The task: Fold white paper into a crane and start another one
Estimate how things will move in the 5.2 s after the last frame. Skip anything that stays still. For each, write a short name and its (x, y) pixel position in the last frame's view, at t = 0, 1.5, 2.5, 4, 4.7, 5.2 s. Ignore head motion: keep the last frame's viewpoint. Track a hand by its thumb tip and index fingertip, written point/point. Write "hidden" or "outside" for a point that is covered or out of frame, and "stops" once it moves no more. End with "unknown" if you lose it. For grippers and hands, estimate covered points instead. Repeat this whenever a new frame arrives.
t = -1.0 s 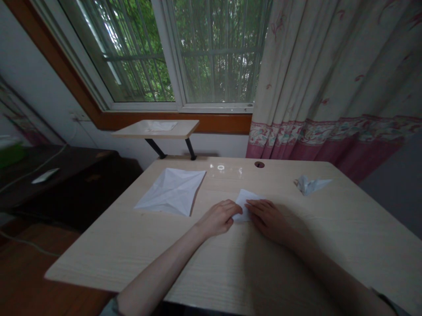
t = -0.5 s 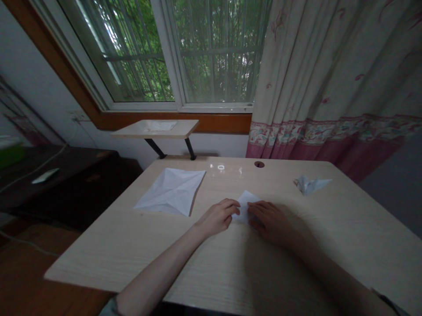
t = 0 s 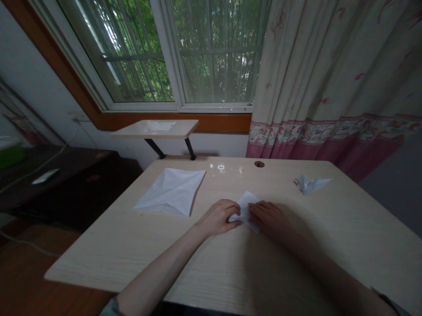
left hand: (241, 225)/(241, 218) (241, 214)/(243, 210) (238, 214)/(241, 211) (239, 219)/(238, 213) (237, 211)/(239, 207) (237, 211)/(238, 208)
right hand: (253, 215)/(250, 214) (251, 214)/(249, 216) (256, 211)/(251, 212) (252, 221)/(242, 216) (260, 220)/(245, 212) (265, 217)/(249, 211)

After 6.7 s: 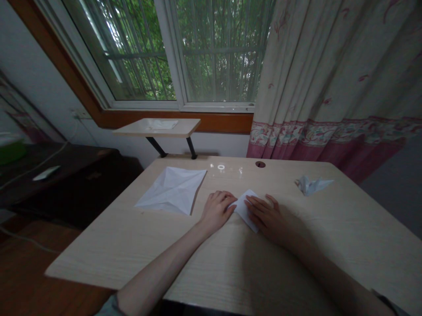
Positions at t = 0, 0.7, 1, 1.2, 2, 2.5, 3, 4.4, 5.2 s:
partly folded white origami paper: (245, 208) (245, 209) (245, 210) (244, 212) (240, 215) (240, 212) (241, 212) (246, 210) (246, 210)
left hand: (235, 205)/(238, 201) (238, 211)/(241, 206) (240, 214)/(239, 206) (240, 216)/(239, 205) (235, 208)/(234, 203) (233, 204)/(235, 202) (232, 204)/(236, 202) (249, 234)/(245, 207) (248, 234)/(241, 207)
right hand: (253, 215)/(243, 205) (253, 215)/(244, 205) (253, 216)/(244, 208) (252, 217)/(245, 212) (254, 221)/(243, 215) (250, 232)/(243, 210) (251, 225)/(244, 212) (259, 208)/(253, 196) (261, 204)/(259, 201)

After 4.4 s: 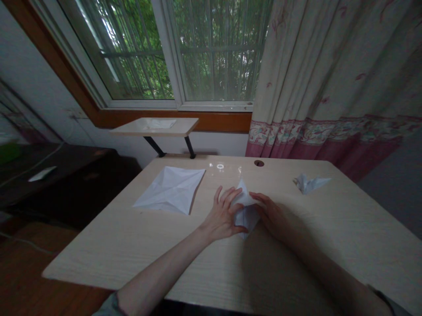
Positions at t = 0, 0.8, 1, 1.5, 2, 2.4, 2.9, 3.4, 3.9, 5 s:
left hand: (248, 233)/(244, 206) (247, 232)/(240, 206) (247, 233)/(241, 201) (248, 233)/(237, 207) (246, 233)/(240, 198) (246, 233)/(243, 197) (245, 233)/(240, 200) (246, 231)/(240, 199) (246, 230)/(241, 196) (222, 200)/(226, 207)
right hand: (257, 207)/(252, 195) (260, 202)/(257, 200) (261, 202)/(259, 199) (261, 201)/(259, 199) (263, 201)/(259, 198) (261, 203)/(257, 198) (259, 204)/(254, 202) (257, 207)/(250, 202) stops

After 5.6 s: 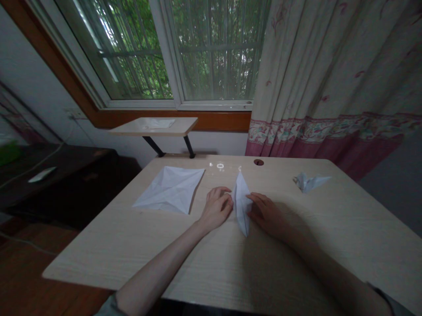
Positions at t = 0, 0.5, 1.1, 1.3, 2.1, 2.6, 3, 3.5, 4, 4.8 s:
left hand: (231, 202)/(232, 204) (236, 206)/(239, 201) (236, 210)/(238, 201) (234, 210)/(233, 193) (236, 210)/(239, 196) (238, 210)/(242, 204) (239, 213)/(243, 208) (240, 215)/(242, 207) (245, 228)/(243, 208) (239, 217)/(243, 210)
right hand: (252, 211)/(247, 198) (252, 211)/(245, 198) (253, 211)/(245, 199) (252, 210)/(252, 188) (259, 207)/(253, 192) (252, 210)/(244, 203) (251, 211)/(242, 206) (251, 212)/(241, 206) (251, 212)/(241, 206) (249, 226)/(243, 205)

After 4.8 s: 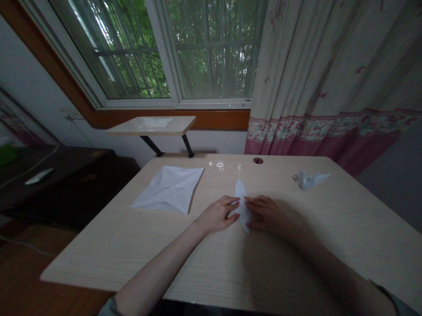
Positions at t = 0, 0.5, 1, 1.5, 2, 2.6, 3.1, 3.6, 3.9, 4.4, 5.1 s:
partly folded white origami paper: (242, 206) (242, 206) (242, 207) (242, 209) (242, 211) (243, 216) (244, 213) (243, 211) (243, 213) stops
left hand: (239, 216)/(243, 208) (240, 215)/(242, 207) (242, 222)/(243, 206) (241, 228)/(243, 206) (241, 227)/(243, 207) (241, 218)/(243, 209) (235, 207)/(238, 202) (234, 206)/(239, 203) (238, 210)/(240, 203) (242, 217)/(242, 204) (246, 226)/(242, 201)
right hand: (248, 225)/(243, 204) (248, 234)/(243, 204) (253, 212)/(242, 203) (253, 216)/(243, 203) (254, 217)/(243, 204) (255, 215)/(246, 208) (255, 208)/(251, 195) (257, 203)/(250, 194) (255, 207)/(244, 200) (251, 210)/(241, 200) (251, 210)/(243, 203)

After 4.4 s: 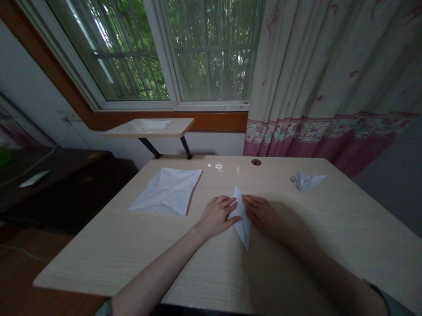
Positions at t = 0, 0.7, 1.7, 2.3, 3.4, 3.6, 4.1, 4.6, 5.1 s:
partly folded white origami paper: (241, 216) (239, 216) (238, 209) (240, 210) stops
left hand: (240, 219)/(240, 206) (245, 228)/(240, 202) (228, 208)/(235, 208) (235, 221)/(239, 213) (238, 217)/(239, 218) (238, 216)/(239, 219) (239, 215)/(236, 216) (240, 214)/(236, 215) (240, 216)/(239, 212)
right hand: (249, 212)/(240, 202) (250, 212)/(241, 205) (250, 217)/(242, 212) (250, 219)/(242, 215) (250, 217)/(244, 216) (249, 215)/(245, 216) (248, 213)/(247, 216) (248, 211)/(246, 215) (250, 210)/(249, 213)

